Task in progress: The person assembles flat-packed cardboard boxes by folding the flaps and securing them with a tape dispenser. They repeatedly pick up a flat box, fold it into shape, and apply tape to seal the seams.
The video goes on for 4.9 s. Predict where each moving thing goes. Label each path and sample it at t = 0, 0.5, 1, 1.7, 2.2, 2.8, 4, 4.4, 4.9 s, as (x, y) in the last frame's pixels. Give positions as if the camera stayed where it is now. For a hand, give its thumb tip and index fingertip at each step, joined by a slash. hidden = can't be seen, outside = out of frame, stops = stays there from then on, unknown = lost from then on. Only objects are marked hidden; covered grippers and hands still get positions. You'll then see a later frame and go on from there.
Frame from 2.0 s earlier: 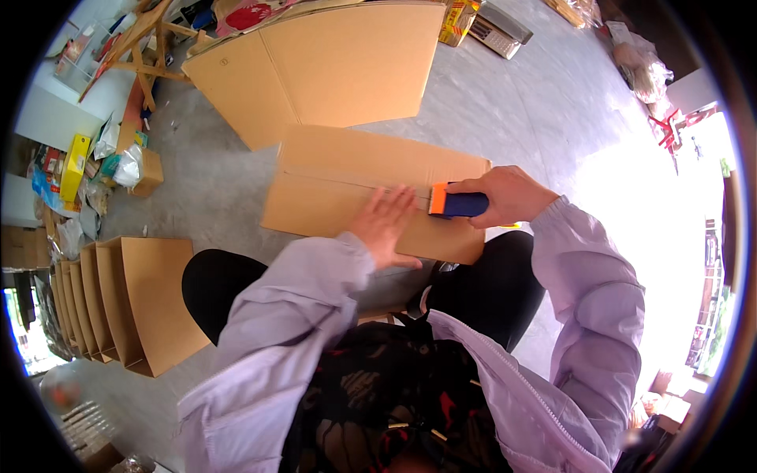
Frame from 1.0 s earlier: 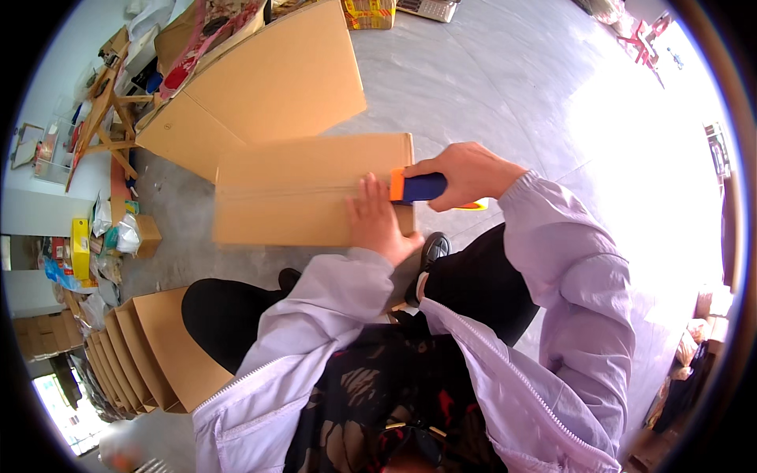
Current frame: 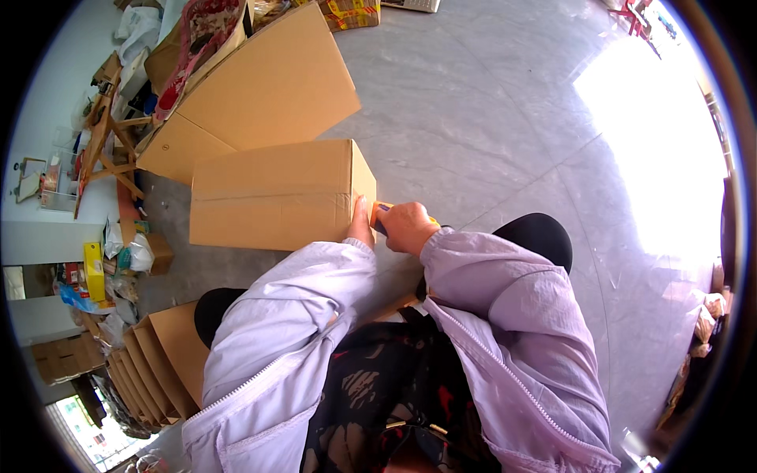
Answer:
blue and orange tape dispenser: (383, 216) (420, 203) (367, 185) (503, 156) (529, 145) (482, 142) (431, 144) (427, 148) (425, 148)
brown cardboard box: (282, 195) (286, 194) (288, 196) (308, 180) (320, 171) (232, 228) (165, 335) stops
brown cardboard box: (254, 92) (254, 92) (254, 92) (254, 92) (254, 92) (254, 92) (252, 109) (249, 106) (251, 112)
left hand: (356, 199)/(366, 195) (405, 242)/(403, 246) (210, 193)/(197, 201) (196, 265)/(194, 240) (210, 210)/(216, 204) (212, 306)/(207, 302) (211, 117)/(203, 102) (207, 110)/(194, 92) (212, 120)/(206, 102)
right hand: (395, 234)/(390, 220) (413, 196)/(418, 180) (390, 173)/(369, 175) (520, 165)/(496, 145) (552, 155)/(536, 129) (507, 143)/(486, 127) (458, 138)/(439, 130) (454, 141)/(433, 135) (450, 143)/(427, 138)

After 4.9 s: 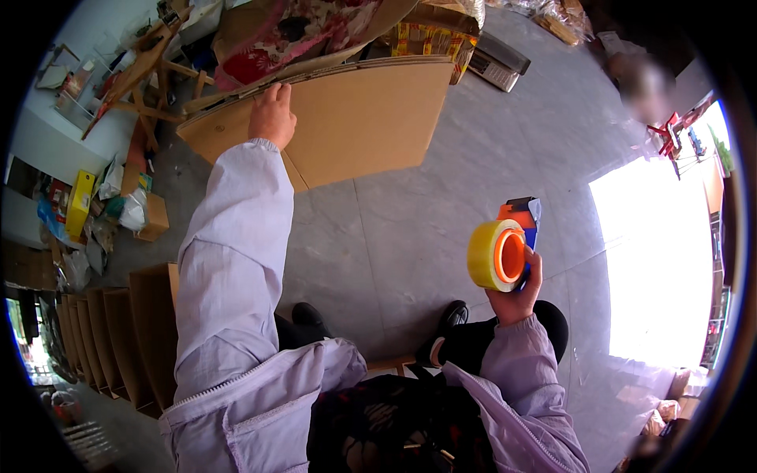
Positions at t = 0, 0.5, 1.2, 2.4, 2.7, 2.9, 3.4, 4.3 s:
blue and orange tape dispenser: (505, 246) (504, 247) (509, 250) (514, 172) (568, 220) (496, 261) (448, 280) (468, 225)
brown cardboard box: (325, 124) (325, 119) (347, 161) (393, 266) (394, 278) (408, 281) (404, 280) (390, 278)
left hand: (287, 115)/(289, 91) (292, 104)/(286, 87) (313, 167)/(306, 160) (306, 318)/(306, 299) (266, 297)/(249, 243) (297, 302)/(286, 243) (325, 380)/(333, 333) (320, 272)/(282, 235)
right hand: (529, 250)/(509, 237) (529, 252)/(509, 236) (535, 256)/(513, 237) (536, 171)/(518, 160) (589, 227)/(573, 214) (506, 277)/(503, 251) (453, 301)/(455, 268) (475, 232)/(472, 216)

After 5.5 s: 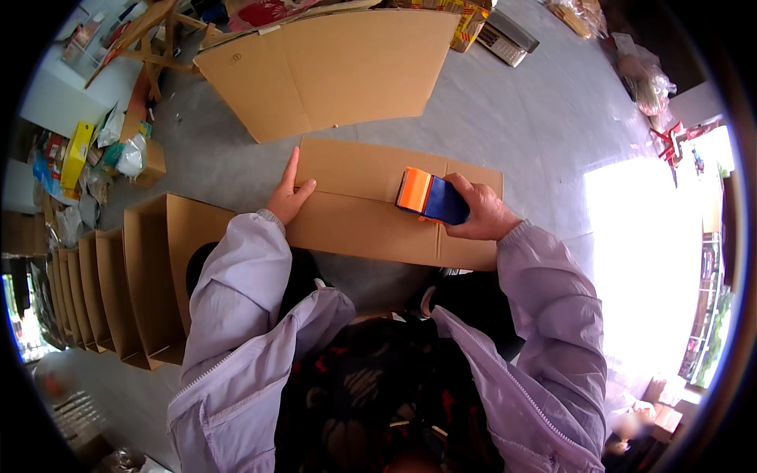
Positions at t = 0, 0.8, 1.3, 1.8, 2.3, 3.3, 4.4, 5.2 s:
blue and orange tape dispenser: (432, 196) (410, 196) (367, 194) (362, 193) (421, 201) (483, 210) (485, 244) (451, 235)
brown cardboard box: (393, 203) (383, 209) (383, 209) (378, 202) (386, 201) (385, 192) (369, 178) (306, 167)
left hand: (314, 182)/(296, 148) (357, 177)/(366, 180) (253, 188)/(254, 192) (295, 172)/(292, 159) (341, 216)/(330, 178) (404, 253)/(411, 201) (419, 239)/(432, 196) (423, 235)/(415, 218)
right hand: (449, 224)/(445, 186) (431, 229)/(413, 167) (389, 215)/(366, 169) (381, 212)/(358, 178) (445, 217)/(419, 190) (500, 226)/(477, 197) (493, 262)/(480, 231) (452, 253)/(449, 229)

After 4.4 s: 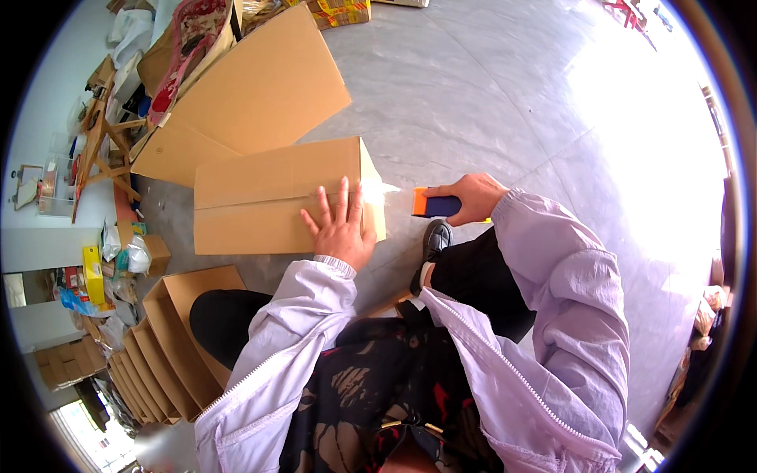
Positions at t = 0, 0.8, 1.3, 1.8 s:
blue and orange tape dispenser: (436, 205) (409, 207) (346, 184) (405, 165)
brown cardboard box: (286, 199) (255, 207) (239, 216) (282, 198)
left hand: (364, 230)/(353, 185) (385, 218)/(372, 205) (165, 218)/(151, 217) (199, 231)/(226, 222)
right hand: (453, 219)/(427, 192) (415, 225)/(406, 201) (360, 177)/(356, 180) (414, 162)/(400, 159)

